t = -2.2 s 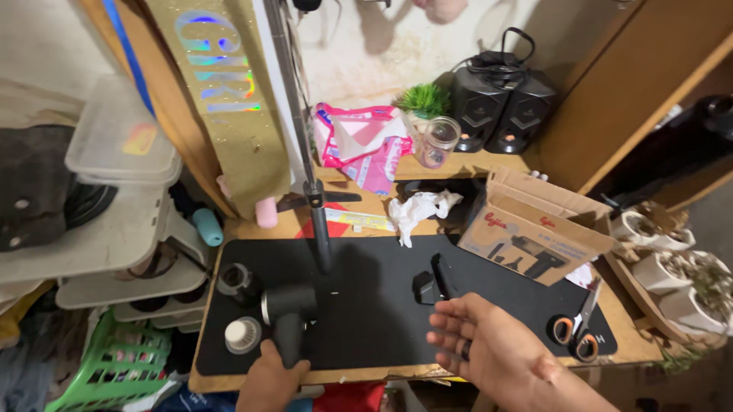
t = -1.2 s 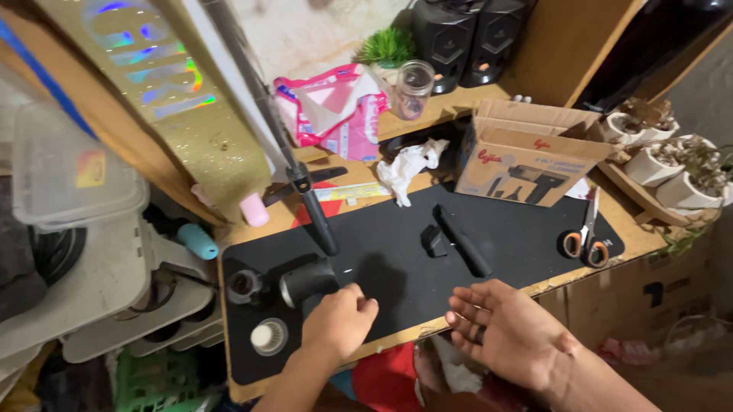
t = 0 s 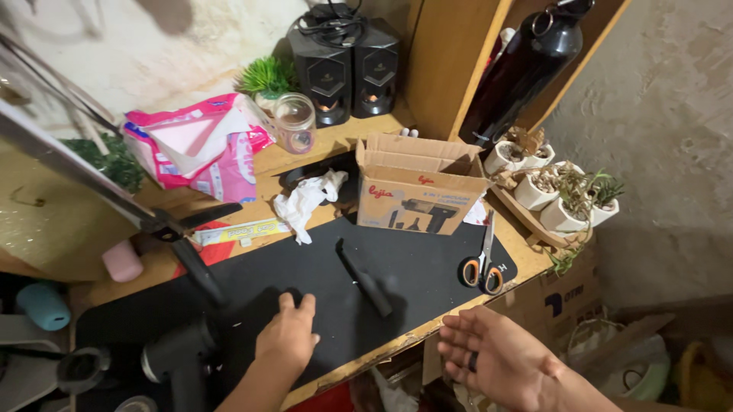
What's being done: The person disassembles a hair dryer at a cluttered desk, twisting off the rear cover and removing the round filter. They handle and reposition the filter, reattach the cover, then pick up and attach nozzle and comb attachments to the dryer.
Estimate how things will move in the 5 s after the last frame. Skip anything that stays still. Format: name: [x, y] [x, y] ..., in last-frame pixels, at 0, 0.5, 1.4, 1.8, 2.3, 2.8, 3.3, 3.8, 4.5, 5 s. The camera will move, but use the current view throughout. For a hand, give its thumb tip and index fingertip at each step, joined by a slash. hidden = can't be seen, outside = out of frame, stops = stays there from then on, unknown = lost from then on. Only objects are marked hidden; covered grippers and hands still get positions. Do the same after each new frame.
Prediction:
small black comb attachment: [294, 298] [253, 270] [97, 390] outside [84, 407] [228, 390] [183, 382] outside outside outside
left hand: [315, 337]/[308, 306] [237, 243]/[284, 247] [262, 326]/[223, 293] [248, 338]/[179, 277] [247, 331]/[222, 301] [306, 328]/[281, 297] [290, 319]/[261, 295] [278, 322]/[241, 298] [216, 317]/[153, 300] [198, 330]/[143, 302]
right hand: [465, 315]/[448, 326] [419, 301]/[402, 309] [266, 300]/[249, 320] [231, 299]/[216, 308] [250, 274]/[227, 310] [315, 271]/[296, 299] [306, 235]/[286, 264] [288, 261]/[272, 284] [212, 320]/[190, 321] [203, 286]/[191, 313]

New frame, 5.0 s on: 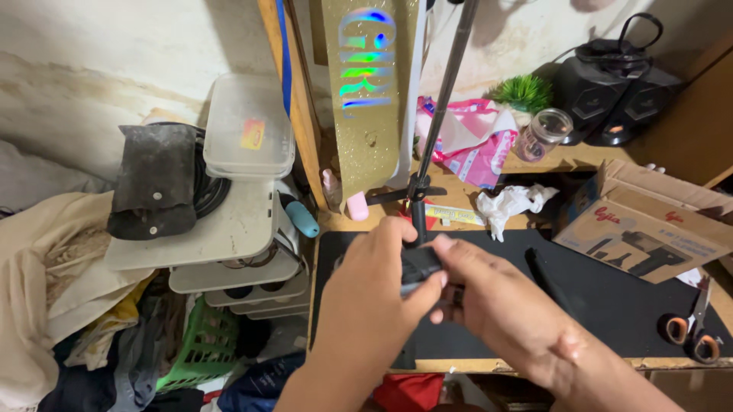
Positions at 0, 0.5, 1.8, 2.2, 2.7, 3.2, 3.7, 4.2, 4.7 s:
small black comb attachment: [419, 265] [459, 260] [526, 317] [503, 296] [446, 293] [394, 290] [377, 262] [398, 302] [390, 317]
long black nozzle: [550, 280] [550, 280] [550, 280] [550, 280] [550, 280] [550, 280] [550, 280] [550, 280] [570, 291]
left hand: [440, 275]/[408, 238] [457, 257]/[438, 251] [440, 301]/[445, 299] [468, 288]/[466, 272] [389, 258]/[409, 246] [385, 269]/[401, 274] [369, 245]/[384, 249] [384, 286]/[399, 287] [374, 305]/[390, 303]
right hand: [443, 243]/[419, 262] [483, 251]/[465, 263] [547, 243]/[473, 263] [508, 253]/[457, 268] [456, 315]/[419, 275] [461, 249]/[432, 270] [513, 283]/[519, 265] [529, 323]/[519, 292] [507, 290]/[509, 276]

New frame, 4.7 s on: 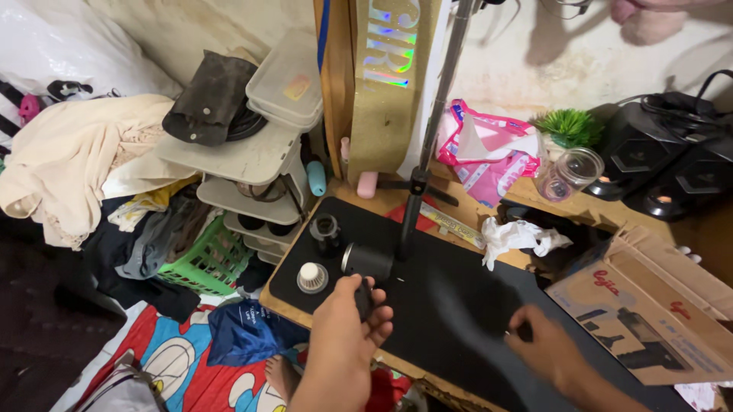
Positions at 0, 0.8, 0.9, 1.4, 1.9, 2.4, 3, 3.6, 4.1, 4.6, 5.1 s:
small black comb attachment: [364, 298] [364, 255] [369, 259] [346, 249] [356, 229] [374, 245] [370, 271] [306, 305] [320, 292] [341, 274] [338, 255]
long black nozzle: [525, 331] [438, 286] [444, 257] [396, 180] [400, 188] [458, 188] [564, 219] [396, 360] [507, 278] [492, 285] [347, 186]
left hand: [355, 281]/[370, 286] [367, 229]/[373, 242] [372, 225]/[377, 241] [353, 223]/[356, 239] [366, 206]/[371, 221] [382, 222]/[387, 233] [376, 248]/[372, 260] [306, 281]/[312, 288] [321, 266]/[326, 277] [341, 252]/[343, 259] [335, 231]/[341, 245]
right hand: [506, 339]/[516, 327] [492, 287]/[448, 286] [517, 259]/[462, 260] [478, 225]/[442, 221] [451, 205]/[412, 187] [464, 243]/[504, 179] [528, 269]/[548, 230] [414, 311]/[383, 298] [448, 260]/[451, 292] [485, 266]/[481, 313] [509, 282]/[496, 306]

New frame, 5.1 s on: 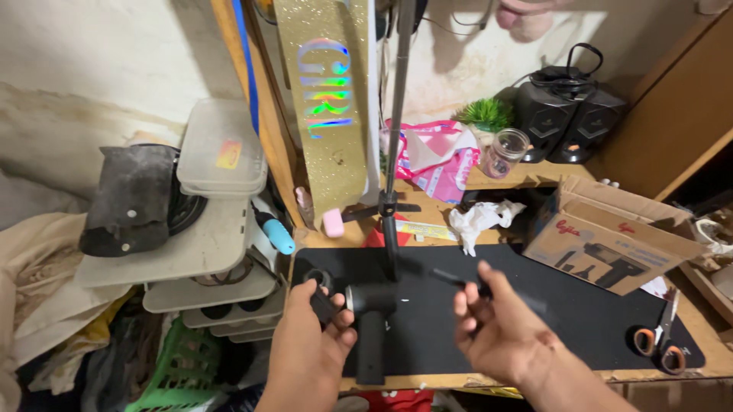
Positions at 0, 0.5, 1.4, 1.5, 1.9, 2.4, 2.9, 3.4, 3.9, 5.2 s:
small black comb attachment: [323, 306] [321, 289] [363, 284] [369, 285] [385, 319] [390, 281] [379, 274] [373, 229] [399, 223] [321, 157]
long black nozzle: [483, 290] [485, 224] [480, 225] [476, 239] [481, 266] [475, 244] [471, 228] [468, 180] [489, 173] [395, 231]
left hand: [311, 284]/[321, 295] [317, 270]/[319, 268] [349, 280]/[350, 281] [357, 280]/[360, 282] [376, 309]/[376, 306] [375, 267]/[388, 259] [370, 256]/[383, 260] [369, 207]/[385, 217] [399, 203]/[401, 211] [327, 166]/[329, 175]
right hand: [482, 262]/[482, 287] [479, 207]/[486, 244] [466, 204]/[469, 231] [458, 220]/[466, 245] [448, 256]/[448, 274] [444, 240]/[427, 252] [436, 235]/[414, 246] [433, 184]/[412, 205] [455, 178]/[442, 205] [455, 258]/[426, 263]

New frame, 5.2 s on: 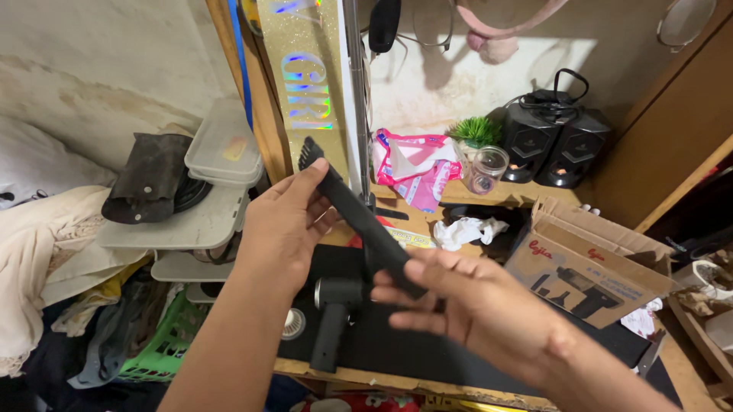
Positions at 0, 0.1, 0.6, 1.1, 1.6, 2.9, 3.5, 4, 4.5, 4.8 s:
small black comb attachment: [314, 158] [316, 157] [286, 179] hidden hidden [254, 294] [299, 304] [281, 248] [297, 253] [295, 257]
long black nozzle: [371, 232] [364, 239] [341, 243] [340, 245] [359, 257] [342, 289] [377, 325] [367, 254] [370, 265] [374, 283]
left hand: [318, 167]/[321, 175] [319, 164]/[325, 172] [294, 139]/[291, 163] [304, 148]/[296, 173] [299, 193]/[309, 215] [331, 254]/[353, 254] [299, 306]/[313, 283] [300, 230]/[315, 249] [279, 229]/[313, 263] [303, 246]/[318, 271]
right hand: [419, 263]/[395, 266] [401, 272]/[372, 273] [374, 256]/[346, 279] [356, 245]/[339, 281] [388, 256]/[378, 265] [415, 281]/[400, 275] [435, 314]/[422, 323] [446, 224]/[420, 226] [452, 252]/[423, 251] [455, 275]/[425, 269]

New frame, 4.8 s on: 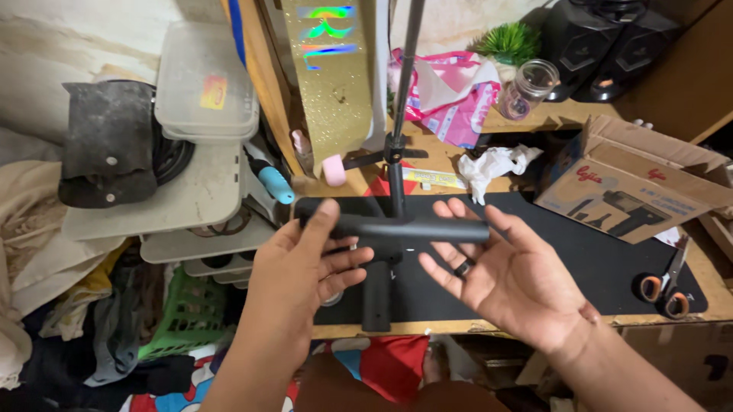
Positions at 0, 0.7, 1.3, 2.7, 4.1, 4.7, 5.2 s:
small black comb attachment: [309, 213] [366, 254] [321, 230] [389, 213] [370, 244] [321, 209] [349, 247]
long black nozzle: [403, 229] [453, 252] [414, 228] [436, 234] [449, 226] [414, 215] [415, 259]
left hand: [319, 199]/[336, 224] [348, 226]/[370, 244] [300, 222]/[333, 223] [373, 181]/[376, 229] [359, 230]/[383, 278] [289, 193]/[318, 209] [339, 235]/[348, 244]
right hand: [490, 208]/[455, 206] [538, 221]/[492, 216] [490, 195]/[449, 213] [473, 222]/[439, 224] [504, 186]/[470, 182] [483, 188]/[459, 201] [474, 239]/[451, 251]

